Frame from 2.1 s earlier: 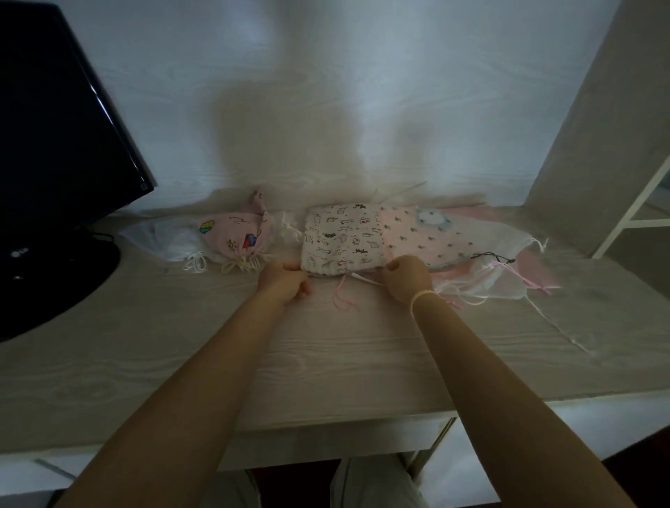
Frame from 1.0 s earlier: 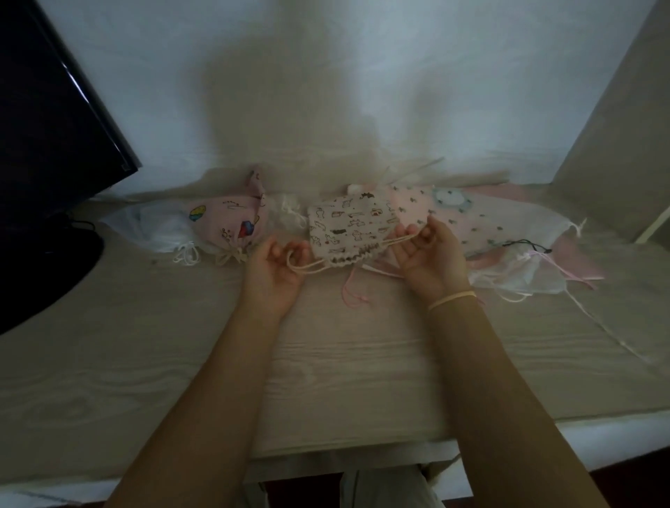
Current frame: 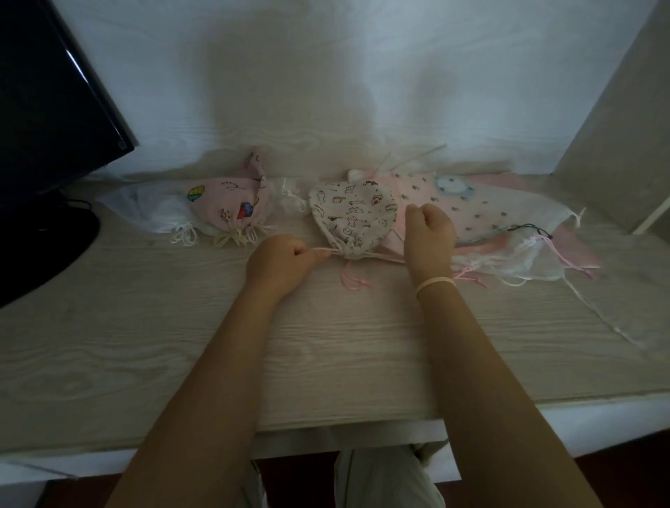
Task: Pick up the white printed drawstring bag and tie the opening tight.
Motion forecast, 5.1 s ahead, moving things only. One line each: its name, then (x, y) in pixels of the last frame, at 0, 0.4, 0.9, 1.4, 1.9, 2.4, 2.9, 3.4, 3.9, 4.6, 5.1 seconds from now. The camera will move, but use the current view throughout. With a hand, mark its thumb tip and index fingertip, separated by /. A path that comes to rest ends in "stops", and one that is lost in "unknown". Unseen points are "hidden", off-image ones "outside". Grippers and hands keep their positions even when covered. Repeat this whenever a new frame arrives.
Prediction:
white printed drawstring bag: (353, 216) (351, 213) (343, 216) (338, 222) (341, 219) (341, 216) (346, 218) (337, 214) (341, 214) stops
left hand: (332, 246)/(296, 265) (340, 253)/(305, 263) (336, 227)/(343, 245) (340, 240)/(328, 230) (335, 230)/(341, 236) (321, 223)/(331, 230) (340, 239)/(345, 246) (362, 249)/(335, 271) (335, 229)/(345, 253) (324, 228)/(331, 232) (331, 236)/(334, 234)
right hand: (410, 211)/(420, 230) (379, 217)/(386, 227) (322, 260)/(334, 269) (360, 216)/(348, 223) (360, 217)/(348, 223) (345, 276)/(349, 263) (347, 249)/(360, 264) (357, 214)/(345, 225) (349, 222)/(357, 232) (346, 233)/(341, 241) (346, 234)/(342, 245)

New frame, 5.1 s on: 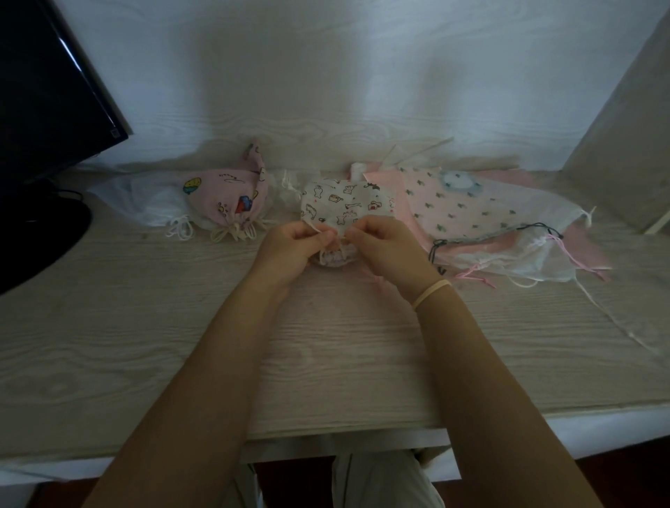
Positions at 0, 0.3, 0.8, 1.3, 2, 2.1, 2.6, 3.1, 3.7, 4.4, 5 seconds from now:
left hand: (333, 232)/(335, 229) (340, 236)/(341, 231) (341, 250)/(344, 236) (336, 246)/(340, 233) (337, 235)/(343, 238) (335, 232)/(345, 241) (348, 231)/(339, 263) (321, 238)/(304, 271) (339, 246)/(329, 260) (345, 233)/(353, 234) (349, 242)/(348, 234)
right hand: (348, 230)/(344, 241) (341, 238)/(342, 252) (345, 249)/(342, 232) (343, 250)/(334, 241) (360, 224)/(359, 236) (369, 214)/(375, 229) (358, 215)/(380, 235) (357, 227)/(373, 244) (345, 255)/(346, 243) (348, 246)/(345, 253) (360, 218)/(358, 211)

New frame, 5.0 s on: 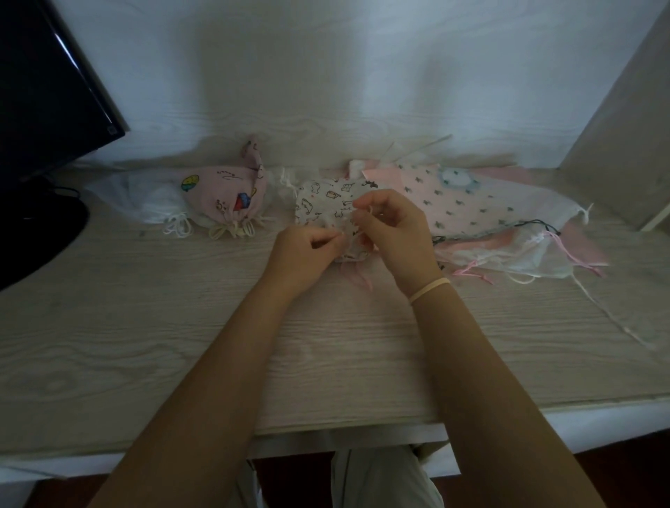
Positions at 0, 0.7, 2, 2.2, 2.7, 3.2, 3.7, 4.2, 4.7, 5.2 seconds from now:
left hand: (348, 239)/(346, 230) (336, 230)/(336, 247) (338, 230)/(328, 220) (338, 227)/(324, 225) (339, 244)/(336, 237) (334, 241)/(333, 237) (341, 241)/(340, 226) (337, 237)/(335, 236) (331, 239)/(326, 245) (330, 237)/(317, 228)
right hand: (359, 215)/(357, 207) (345, 242)/(341, 232) (344, 248)/(351, 240) (342, 243)/(347, 235) (348, 236)/(343, 232) (344, 243)/(341, 248) (348, 238)/(344, 246) (345, 242)/(338, 241) (365, 229)/(368, 232) (371, 223)/(371, 229)

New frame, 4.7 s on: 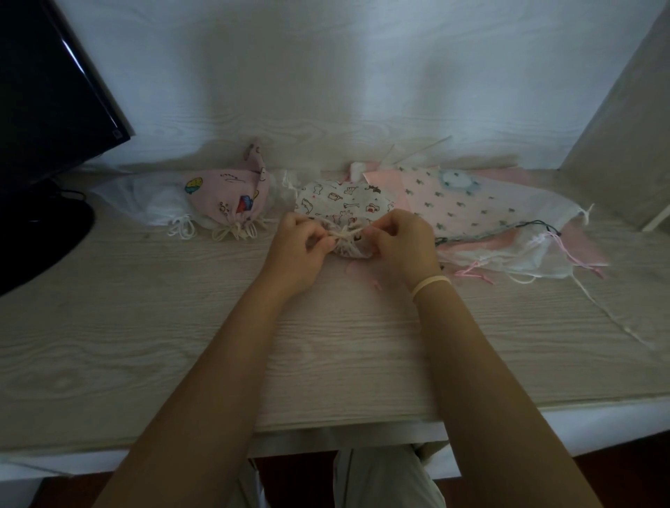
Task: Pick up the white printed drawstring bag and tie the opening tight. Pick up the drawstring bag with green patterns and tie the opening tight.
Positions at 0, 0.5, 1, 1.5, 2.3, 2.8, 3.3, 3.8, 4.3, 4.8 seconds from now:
white printed drawstring bag: (343, 211) (344, 211) (347, 206) (244, 164) (262, 175) stops
drawstring bag with green patterns: (456, 202) (456, 202) (456, 202) (456, 202) (456, 202) (476, 197) (446, 212) (372, 210) (384, 213) (376, 209)
left hand: (334, 239)/(328, 245) (332, 237)/(320, 228) (351, 243)/(339, 243) (229, 189)/(238, 195) (374, 248)/(381, 234) (396, 257)/(396, 238) (367, 214)/(366, 225) (332, 239)/(325, 251) (311, 229)/(309, 246) (277, 230)/(270, 240)
right hand: (367, 229)/(370, 232) (373, 223)/(373, 229) (377, 212)/(376, 208) (233, 139)/(222, 105) (387, 241)/(409, 212) (443, 235)/(450, 231) (401, 211)/(396, 221) (378, 251)/(383, 216) (417, 258)/(425, 277) (460, 211)/(467, 223)

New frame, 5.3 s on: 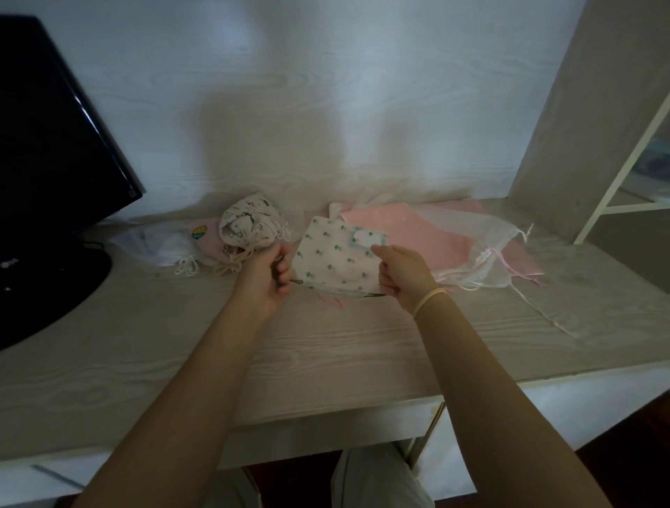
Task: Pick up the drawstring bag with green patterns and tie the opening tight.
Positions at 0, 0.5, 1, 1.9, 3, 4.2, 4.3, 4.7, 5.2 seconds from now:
left hand: (279, 245)/(287, 253) (277, 265)/(277, 282) (335, 269)/(344, 239) (307, 236)/(341, 256) (291, 221)/(322, 234) (285, 236)/(315, 248) (285, 237)/(316, 250) (278, 235)/(308, 248) (288, 241)/(297, 281)
right hand: (374, 251)/(392, 260) (397, 249)/(401, 264) (330, 219)/(351, 241) (349, 226)/(348, 228) (322, 284)/(323, 259) (345, 240)/(349, 256) (352, 238)/(352, 249) (342, 253)/(368, 259) (330, 288)/(358, 296)

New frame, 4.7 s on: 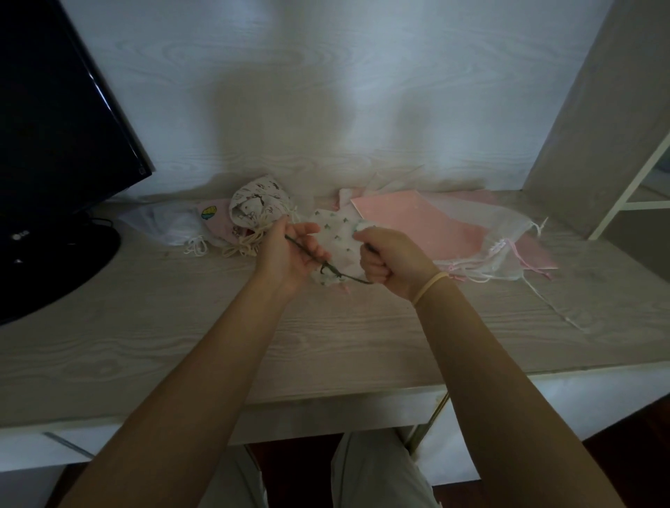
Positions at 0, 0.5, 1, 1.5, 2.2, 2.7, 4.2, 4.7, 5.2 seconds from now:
drawstring bag with green patterns: (338, 243) (338, 242) (338, 240) (340, 234) (348, 234) (349, 230) (348, 240) stops
left hand: (290, 217)/(321, 231) (300, 223)/(308, 264) (306, 245)/(297, 264) (323, 263)/(326, 269) (337, 246)/(341, 257) (348, 236)/(349, 242) (338, 248)/(335, 245) (337, 251)/(338, 250) (342, 261)/(339, 252)
right hand: (355, 238)/(382, 245) (341, 273)/(370, 282) (343, 267)/(363, 277) (342, 254)/(345, 262) (358, 249)/(370, 256) (350, 261)/(365, 274) (340, 261)/(345, 249) (345, 261)/(345, 254) (348, 257)/(347, 254)

